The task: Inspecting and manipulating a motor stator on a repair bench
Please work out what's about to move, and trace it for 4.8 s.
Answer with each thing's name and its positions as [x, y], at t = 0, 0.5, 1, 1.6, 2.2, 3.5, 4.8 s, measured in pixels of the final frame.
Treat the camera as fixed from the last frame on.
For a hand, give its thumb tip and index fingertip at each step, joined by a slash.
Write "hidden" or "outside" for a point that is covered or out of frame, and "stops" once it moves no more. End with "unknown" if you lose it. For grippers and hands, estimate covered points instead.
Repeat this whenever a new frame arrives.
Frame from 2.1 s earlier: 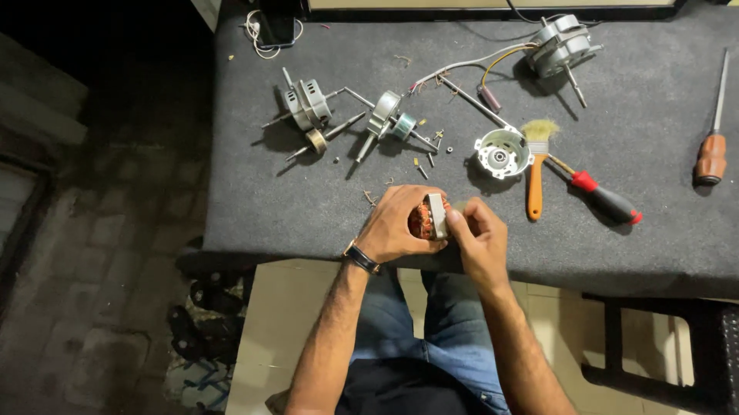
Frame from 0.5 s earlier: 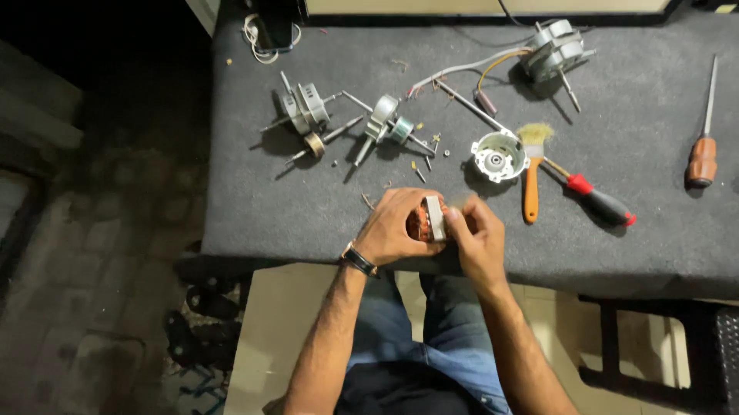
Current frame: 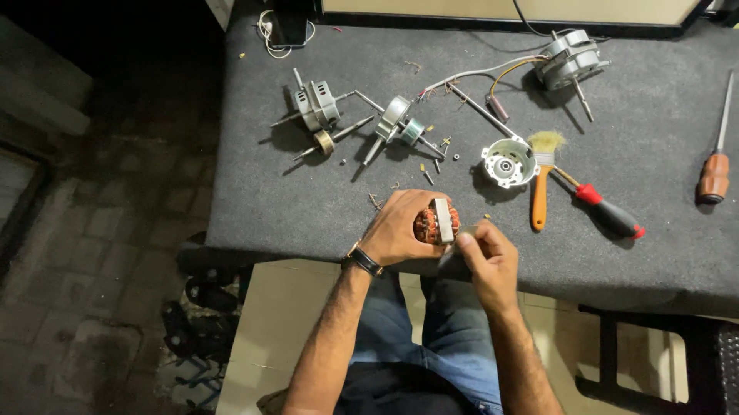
copper-wound motor stator: [438, 221] [424, 208] [423, 215] [427, 198] [439, 168] stops
small piece of sandpaper: [451, 249] [488, 222] [469, 223] [466, 188] [459, 173] hidden hidden
left hand: [449, 254]/[448, 200] [442, 235]/[426, 175] [447, 222]/[425, 192] [440, 222]/[423, 164] [457, 192]/[433, 142] [454, 190]/[438, 142] [454, 195]/[439, 146]
right hand: [464, 233]/[467, 247] [486, 224]/[486, 229] [469, 223]/[475, 222] [465, 190]/[471, 187] [450, 171]/[454, 165] [458, 173]/[454, 174] [462, 168]/[454, 169]

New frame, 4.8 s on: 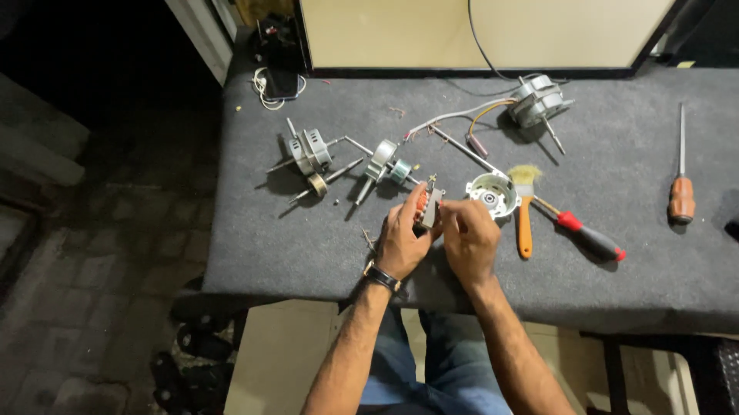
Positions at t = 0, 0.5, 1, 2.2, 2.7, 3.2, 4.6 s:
round metal motor end cover: [492, 196] [492, 196] hidden [501, 187] [508, 197] stops
right hand: [447, 205]/[440, 207] [443, 212]/[439, 211] [454, 183]/[456, 178] [443, 186]/[446, 188] [443, 186]/[447, 191] [444, 184]/[449, 191] [445, 189]/[449, 197]

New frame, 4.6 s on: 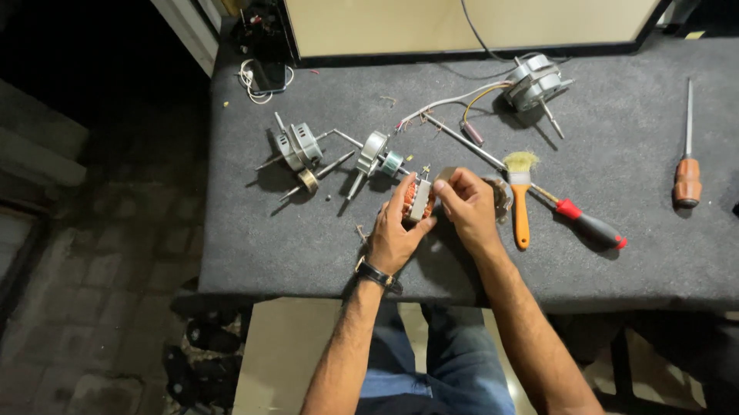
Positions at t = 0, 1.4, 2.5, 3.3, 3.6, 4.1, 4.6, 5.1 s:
copper-wound motor stator: [418, 199] [419, 200] [419, 200] [418, 202] [417, 201] [401, 214] [405, 220] [422, 219]
small piece of sandpaper: [445, 175] [444, 173] [445, 174] [441, 181] [466, 170] [458, 175] stops
left hand: [435, 221]/[413, 172] [435, 223]/[413, 175] [435, 224]/[412, 174] [436, 225]/[414, 175] [436, 220]/[415, 172] [404, 209]/[398, 191] [387, 199]/[398, 206] [408, 215]/[406, 185]
right hand: [436, 181]/[441, 189] [436, 180]/[441, 187] [436, 181]/[443, 190] [433, 186]/[438, 193] [457, 173]/[462, 178] [448, 180]/[453, 182] stops

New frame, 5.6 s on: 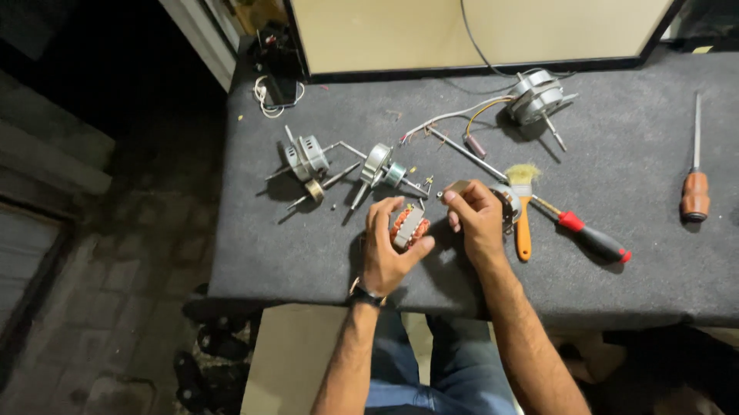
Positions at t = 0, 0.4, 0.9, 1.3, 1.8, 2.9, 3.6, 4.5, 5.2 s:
copper-wound motor stator: [408, 227] [416, 208] stops
small piece of sandpaper: [457, 187] [460, 185] [441, 184] [437, 190] [438, 188] [436, 190] [436, 192] [437, 189] [435, 198]
left hand: [429, 243]/[401, 200] [440, 236]/[414, 186] stops
right hand: [447, 192]/[450, 193] [449, 190]/[453, 188] [433, 190]/[435, 197] [426, 198]/[432, 206] [431, 195]/[436, 204] [418, 197]/[424, 207] [421, 198]/[428, 209] [427, 196]/[433, 208] [419, 205]/[427, 215]

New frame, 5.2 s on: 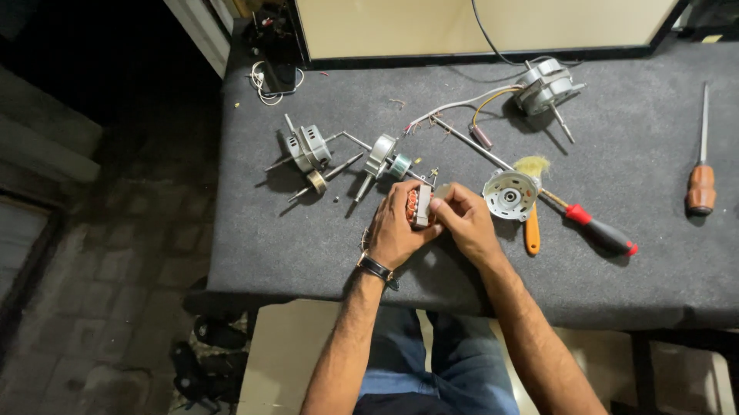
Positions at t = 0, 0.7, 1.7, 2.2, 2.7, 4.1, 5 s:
copper-wound motor stator: [420, 205] [421, 206] [429, 216] [422, 229] [413, 200] stops
small piece of sandpaper: [442, 193] [444, 184] [461, 182] [473, 178] [456, 187] [440, 192] [441, 198]
left hand: [440, 231]/[421, 184] [439, 230]/[421, 184] [450, 237]/[433, 194] [432, 253]/[424, 191] [429, 229]/[414, 170] [430, 233]/[427, 170] [430, 232]/[426, 170]
right hand: [426, 200]/[434, 210] [432, 191]/[440, 203] [453, 186]/[459, 197] [464, 182]/[467, 190] [446, 192]/[449, 202] [431, 198]/[436, 208] [430, 205]/[438, 215]

